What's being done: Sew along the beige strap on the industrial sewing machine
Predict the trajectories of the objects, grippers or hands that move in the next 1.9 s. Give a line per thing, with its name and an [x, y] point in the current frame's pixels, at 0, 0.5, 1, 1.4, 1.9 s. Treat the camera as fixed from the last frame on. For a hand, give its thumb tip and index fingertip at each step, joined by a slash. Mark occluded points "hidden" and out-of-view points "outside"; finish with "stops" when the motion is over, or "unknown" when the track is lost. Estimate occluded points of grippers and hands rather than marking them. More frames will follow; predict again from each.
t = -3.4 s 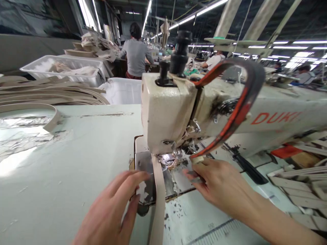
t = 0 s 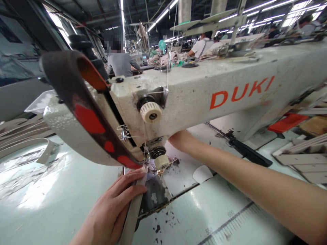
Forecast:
beige strap: [135, 204] [133, 211] [143, 216] stops
green-handled screwdriver: hidden [207, 152] [220, 169] hidden hidden
left hand: [131, 197]/[150, 192] [128, 204]/[152, 195] [131, 225]/[151, 203] [132, 219]/[152, 205] [132, 218]/[153, 203]

